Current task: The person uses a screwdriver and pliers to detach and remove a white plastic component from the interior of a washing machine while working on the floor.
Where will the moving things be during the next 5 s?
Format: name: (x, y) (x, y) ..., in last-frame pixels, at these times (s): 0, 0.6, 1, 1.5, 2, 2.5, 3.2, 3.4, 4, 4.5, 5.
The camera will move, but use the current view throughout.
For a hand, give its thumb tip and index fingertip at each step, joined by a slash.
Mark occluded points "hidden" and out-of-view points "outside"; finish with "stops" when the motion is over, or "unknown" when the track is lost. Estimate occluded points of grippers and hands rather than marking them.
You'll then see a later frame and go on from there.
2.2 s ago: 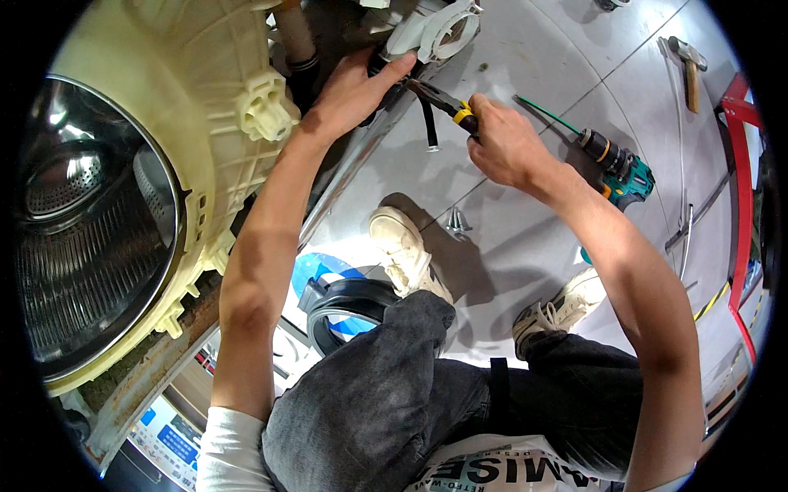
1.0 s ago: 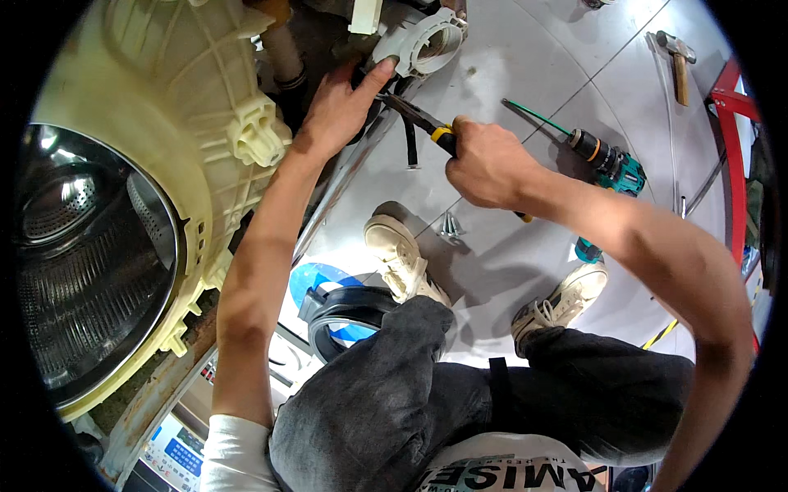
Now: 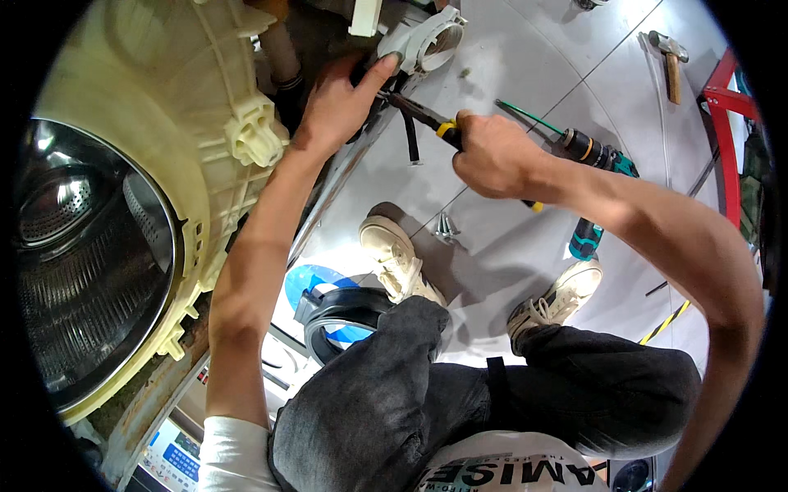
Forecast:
yellow and black pliers: (443, 129) (456, 127) (450, 126) (448, 127) (453, 124) (453, 126) (460, 119) (452, 121) (500, 143) (474, 149) (479, 141)
black rubber hose with wire clamp: (376, 91) (392, 88) (387, 88) (385, 90) (388, 87) (388, 89) (388, 93) (384, 87) (371, 98) stops
left hand: (392, 61)/(374, 57) (404, 57)/(387, 57) (406, 58)/(388, 62) (406, 57)/(391, 61) (405, 60)/(390, 65) (402, 52)/(388, 51) (402, 62)/(388, 59) (394, 55)/(379, 58) (438, 156)/(437, 158) (501, 226)/(465, 156) (500, 177)/(486, 151)
right hand: (470, 152)/(471, 143) (477, 151)/(478, 130) (462, 158)/(467, 139) (464, 155)/(466, 135) (465, 145)/(465, 127) (475, 154)/(481, 144) (472, 136)/(472, 119) (469, 148)/(473, 128) (491, 164)/(498, 160) (464, 162)/(471, 161) (469, 150)/(493, 156)

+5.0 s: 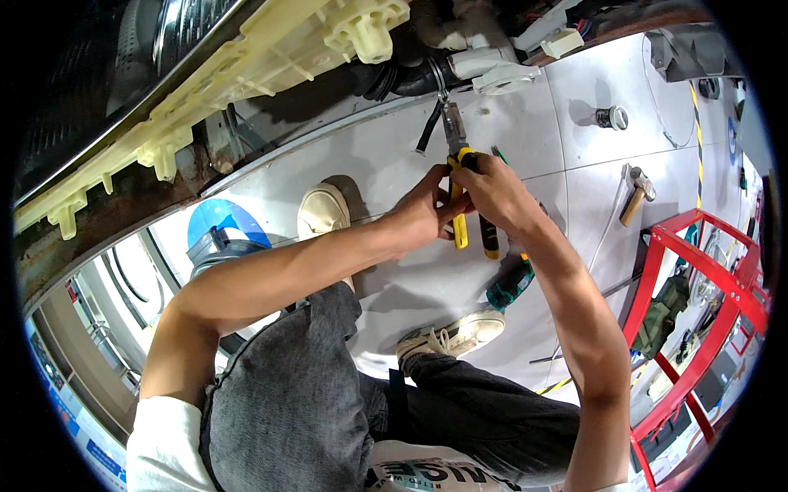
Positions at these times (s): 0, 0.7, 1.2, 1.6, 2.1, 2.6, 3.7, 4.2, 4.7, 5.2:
yellow and black pliers: (464, 166) (463, 155) (457, 151) (461, 150) (460, 150) (461, 146) (453, 148) (454, 141) (468, 132) (453, 145)
white plastic drain pump housing: (490, 66) (490, 66) (490, 66) (490, 66) (490, 66) (490, 66) (489, 69) (480, 53) (474, 54) (483, 55)
black rubber hose with wire clamp: (412, 80) (412, 80) (412, 80) (412, 80) (412, 80) (412, 80) (417, 74) (396, 72) hidden hidden
left hand: (467, 203)/(461, 178) (466, 186)/(456, 168) (459, 180)/(462, 161) (459, 179)/(462, 165) (461, 171)/(462, 162) (460, 170)/(464, 171) (459, 85)/(456, 43) (457, 74)/(460, 31) (453, 70)/(455, 33) (457, 76)/(444, 35)
right hand: (458, 169)/(466, 184) (458, 158)/(469, 166) (448, 173)/(452, 164) (457, 189)/(455, 161) (452, 193)/(462, 150) (458, 183)/(455, 175) (455, 189)/(468, 179) (461, 193)/(473, 193) (475, 169)/(486, 147) (453, 207)/(461, 208)

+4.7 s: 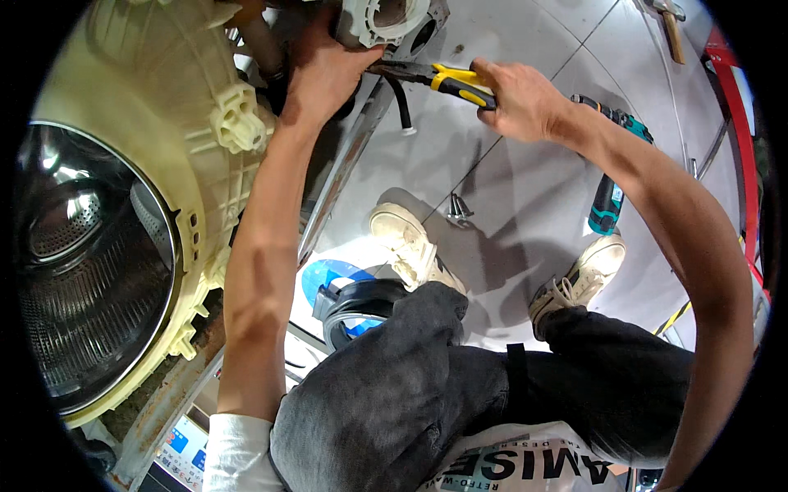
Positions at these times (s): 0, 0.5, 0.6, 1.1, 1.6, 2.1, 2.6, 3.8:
yellow and black pliers: (449, 80) (423, 114) (411, 117) (442, 109) (435, 130) (429, 127) (375, 147) (353, 144)
white plastic drain pump housing: (382, 17) (394, 9) (382, 13) (400, 18) (397, 21) (399, 20) (396, 18) (387, 20)
black rubber hose with wire clamp: hidden hidden hidden (358, 65) (356, 60) (357, 58) (350, 63) (336, 63)
left hand: (380, 45)/(354, 16) (391, 45)/(352, 23) (379, 42)/(350, 18) (372, 51)/(353, 21) (376, 48)/(362, 23) (372, 47)/(361, 24) (369, 41)/(359, 24) (362, 46)/(355, 30)
right hand: (483, 108)/(479, 79) (460, 173)/(483, 161) (453, 171)/(477, 159) (489, 151)/(507, 135) (454, 180)/(474, 147) (450, 176)/(471, 138) (356, 189)/(393, 147) (327, 172)/(369, 141)

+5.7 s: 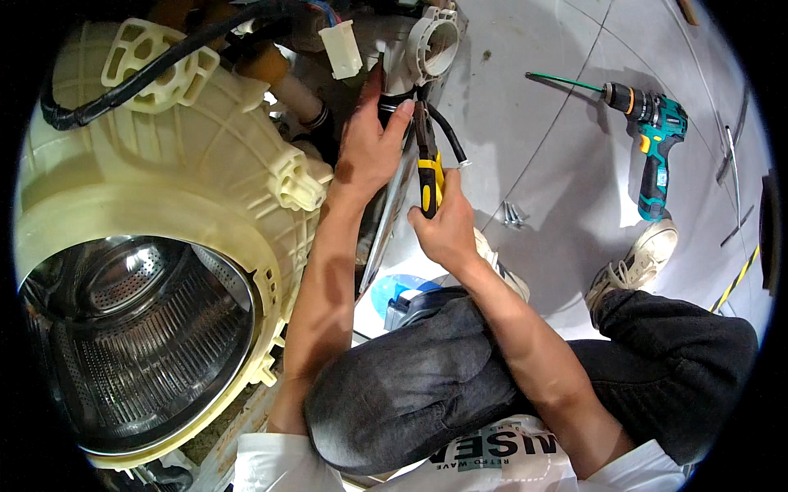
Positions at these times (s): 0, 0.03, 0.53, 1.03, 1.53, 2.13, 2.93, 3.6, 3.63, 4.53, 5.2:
yellow and black pliers: (428, 170) (428, 170) (426, 166) (445, 165) (546, 125) (548, 173) stops
white plastic drain pump housing: (421, 50) (420, 50) (424, 47) (428, 46) (429, 42) (417, 36) (436, 39) (432, 41) (434, 41) (422, 52) (418, 49)
black rubber hose with wire clamp: (389, 111) (388, 110) (387, 107) (395, 103) (404, 89) (393, 84) (399, 104) (398, 98) stops
left hand: (408, 103)/(383, 66) (407, 103)/(382, 66) (411, 100)/(385, 69) (421, 100)/(391, 66) (437, 86)/(391, 79) (428, 85)/(393, 69) (423, 106)/(394, 78) (428, 98)/(392, 74) (430, 95)/(392, 72) (423, 104)/(384, 81) (423, 102)/(396, 77)
right hand: (417, 206)/(439, 181) (416, 205)/(438, 179) (407, 208)/(426, 185) (433, 204)/(463, 171) (544, 157)/(570, 128) (404, 46)/(464, 15) (411, 57)/(454, 25) (434, 77)/(473, 54) (434, 76)/(472, 54) (394, 63)/(441, 50) (397, 51)/(442, 39)

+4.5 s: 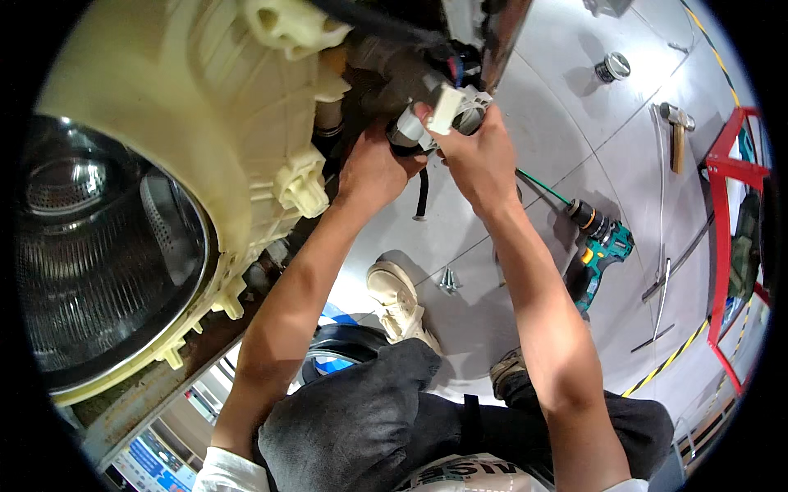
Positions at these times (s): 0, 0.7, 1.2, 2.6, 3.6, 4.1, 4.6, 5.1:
black rubber hose with wire clamp: (401, 143) (414, 143) (409, 157) (402, 161) stops
left hand: (419, 157)/(394, 121) (421, 156)/(406, 122) (391, 131)/(376, 112) unknown
right hand: (422, 114)/(459, 119) (430, 105)/(463, 110) (442, 106)/(466, 106) (443, 103)/(468, 108) (453, 106)/(454, 111) (450, 102)/(453, 104) (459, 103)/(459, 108) (452, 119)/(473, 117)

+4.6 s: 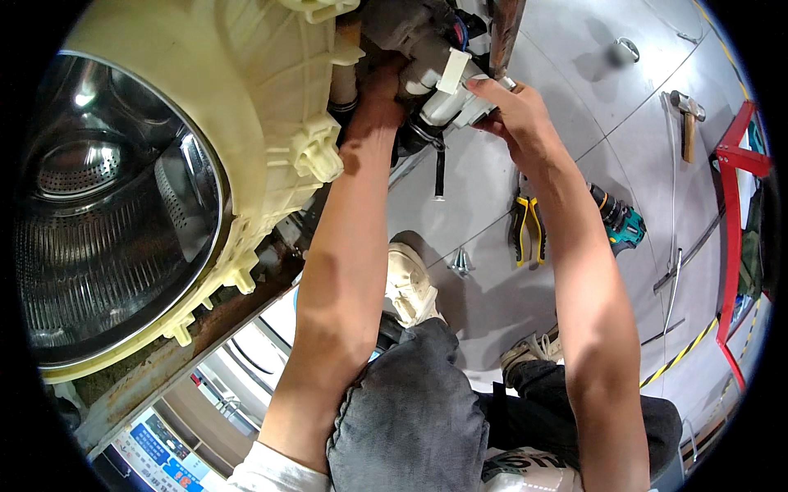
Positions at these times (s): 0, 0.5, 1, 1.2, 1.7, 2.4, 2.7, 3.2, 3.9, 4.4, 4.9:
white plastic drain pump housing: (457, 92) (452, 96) (461, 105) (460, 121) (492, 178) (499, 151) (501, 153) (475, 213) (493, 188) (492, 159) (489, 160)
black rubber hose with wire clamp: (415, 137) (415, 137) (411, 150) (417, 162) (393, 157) (409, 171) (411, 170) (398, 195) (411, 191) (409, 166) (407, 167)
right hand: (470, 83)/(469, 89) (463, 98)/(484, 98) (463, 139)/(496, 136) (454, 174)/(494, 165) (457, 237)/(487, 200) (496, 177)/(485, 179) (490, 177)/(479, 175) (481, 215)/(458, 219) (482, 196)/(470, 206) (546, 178)/(546, 187) (504, 239)/(538, 212)

